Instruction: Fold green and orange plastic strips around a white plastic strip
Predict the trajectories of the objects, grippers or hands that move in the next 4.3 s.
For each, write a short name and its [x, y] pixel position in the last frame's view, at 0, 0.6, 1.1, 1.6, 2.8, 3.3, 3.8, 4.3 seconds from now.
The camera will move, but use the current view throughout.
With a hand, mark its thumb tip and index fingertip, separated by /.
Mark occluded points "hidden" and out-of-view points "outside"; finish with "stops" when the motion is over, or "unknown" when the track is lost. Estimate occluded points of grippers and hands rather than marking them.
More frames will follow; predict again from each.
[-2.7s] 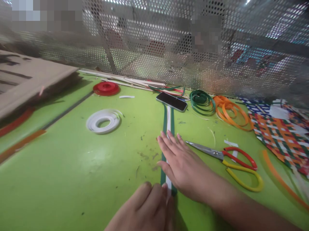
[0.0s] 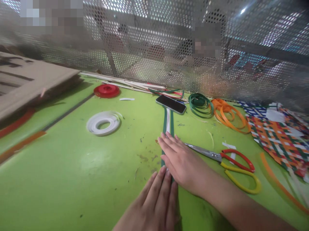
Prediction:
black smartphone: [171, 105] [171, 105] [168, 102] [171, 92] [164, 107] [166, 107] stops
right hand: [164, 156]/[158, 139] [167, 138]/[163, 125] [170, 109]/[174, 103] [176, 100]/[176, 94] [169, 113]/[166, 105] [173, 153]/[169, 137] [172, 152]/[168, 136] [173, 150]/[170, 134]

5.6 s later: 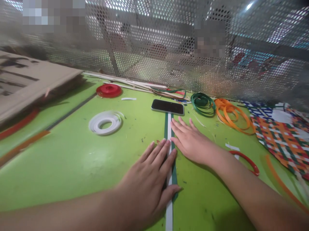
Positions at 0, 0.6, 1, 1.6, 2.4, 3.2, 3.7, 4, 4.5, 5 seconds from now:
left hand: [180, 192]/[179, 151] [181, 195]/[180, 154] [169, 187]/[175, 152] [173, 193]/[177, 152] [173, 191]/[175, 149] [176, 191]/[176, 148] [174, 195]/[176, 150] stops
right hand: [171, 138]/[170, 122] [186, 159]/[184, 160] [175, 194]/[172, 192] [171, 194]/[171, 178] [170, 198]/[169, 164] [171, 194]/[171, 157] [173, 196]/[172, 158] [174, 196]/[172, 158] [177, 197]/[170, 169] [172, 137]/[171, 123]

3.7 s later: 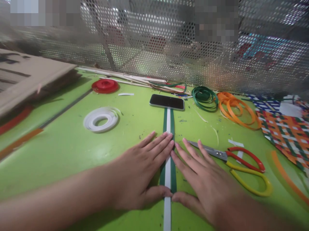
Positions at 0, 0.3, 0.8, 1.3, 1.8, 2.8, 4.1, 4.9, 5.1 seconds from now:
long orange plastic strip: [239, 113] [239, 113] [239, 113] [239, 113] [239, 113] [239, 113] [244, 101] [190, 124] [194, 127]
left hand: [173, 194]/[175, 147] [172, 195]/[175, 147] [173, 196]/[177, 149] [173, 195]/[178, 147] [172, 197]/[178, 146] [170, 197]/[181, 147] [164, 143]/[171, 138] [165, 142]/[162, 143] [166, 144]/[164, 146]
right hand: [172, 195]/[171, 155] [174, 194]/[171, 155] [176, 196]/[170, 167] [171, 134]/[170, 119] [170, 130]/[170, 116] [171, 191]/[175, 137] [236, 123]/[229, 115] [226, 129]/[222, 120] [210, 134]/[209, 112]

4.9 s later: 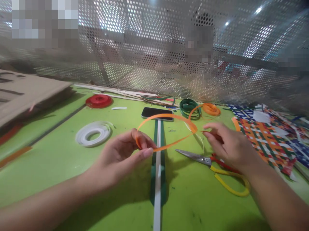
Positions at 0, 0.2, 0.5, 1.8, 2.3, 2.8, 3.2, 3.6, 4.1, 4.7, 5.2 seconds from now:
long orange plastic strip: [174, 135] [177, 137] [177, 141] [171, 126] [169, 120] [175, 119] [170, 112] [172, 111] [179, 112] [182, 111] [179, 115]
left hand: [152, 151]/[149, 153] [152, 153]/[149, 155] [155, 163]/[155, 164] [130, 113]/[128, 117] [126, 110]/[124, 115] [118, 100]/[119, 107] [118, 103]/[119, 105] [118, 105]/[120, 97] [135, 124]/[132, 104] [135, 130]/[133, 121] [133, 131]/[130, 119]
right hand: [205, 137]/[202, 129] [193, 142]/[192, 122] [187, 141]/[187, 139] [213, 132]/[207, 127] [217, 130]/[209, 116] [219, 132]/[210, 127] [219, 128]/[215, 127] [223, 124]/[221, 124] [227, 122]/[227, 122] [228, 122]/[228, 123] [230, 121]/[230, 122]

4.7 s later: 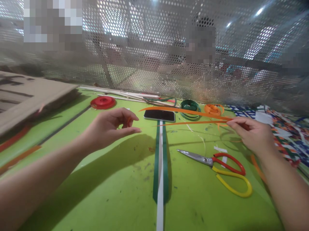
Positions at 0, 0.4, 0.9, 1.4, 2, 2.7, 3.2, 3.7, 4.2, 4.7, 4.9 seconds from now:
long orange plastic strip: [183, 112] [181, 116] [183, 119] [181, 116] [179, 119] [176, 121] [174, 127] [180, 121] stops
left hand: [138, 130]/[137, 121] [136, 131]/[134, 119] [133, 120]/[132, 125] [129, 111]/[131, 114] [129, 113]/[129, 118] [133, 119]/[142, 125] [132, 117]/[145, 120] [136, 121]/[131, 125] [137, 120]/[135, 124] [136, 121]/[130, 123] [134, 119]/[129, 122]
right hand: [230, 123]/[230, 124] [232, 122]/[232, 123] [232, 122]/[234, 122] [231, 122]/[232, 124] [227, 122]/[229, 124] [218, 130]/[220, 131] [219, 126]/[218, 127] [224, 123]/[226, 126] [224, 122]/[228, 127] [223, 122]/[227, 125] [223, 123]/[230, 125]

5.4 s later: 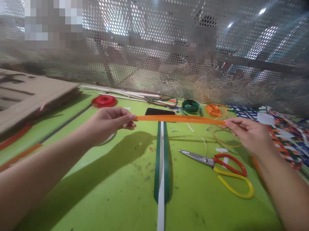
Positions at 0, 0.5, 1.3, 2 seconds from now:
left hand: [135, 117]/[133, 121] [135, 117]/[131, 117] [134, 117]/[136, 113] [137, 117]/[133, 114]

